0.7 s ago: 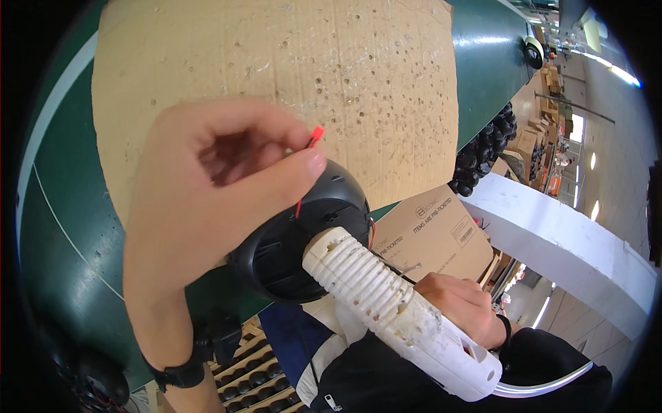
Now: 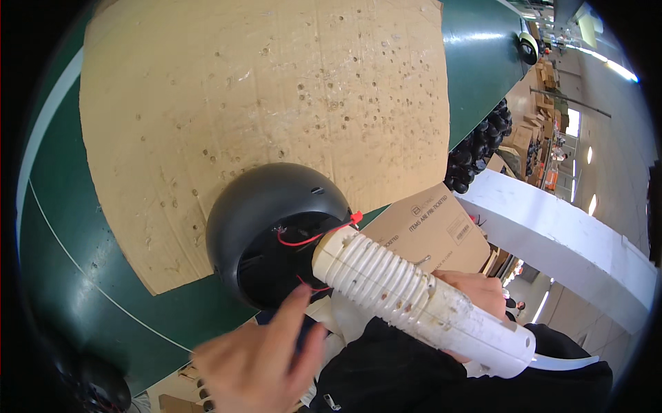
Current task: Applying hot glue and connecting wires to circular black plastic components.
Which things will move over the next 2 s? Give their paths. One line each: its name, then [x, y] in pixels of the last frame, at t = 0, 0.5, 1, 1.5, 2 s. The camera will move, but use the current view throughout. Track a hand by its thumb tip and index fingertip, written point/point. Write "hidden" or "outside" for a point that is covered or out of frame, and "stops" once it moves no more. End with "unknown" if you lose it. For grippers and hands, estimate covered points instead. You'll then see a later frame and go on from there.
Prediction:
white hot glue gun: [424, 303] [430, 327] [402, 336] [412, 333] [413, 326]
red and black wire with white connector: [313, 289] [274, 299] [269, 251] [254, 324] [263, 333]
left hand: [299, 331]/[288, 308] [268, 298]/[257, 289] [273, 266]/[259, 263] [266, 322]/[249, 314] [278, 331]/[256, 311]
right hand: [416, 324]/[410, 303] [439, 331]/[431, 316] [420, 338]/[419, 321] [428, 337]/[427, 320] [434, 342]/[431, 318]

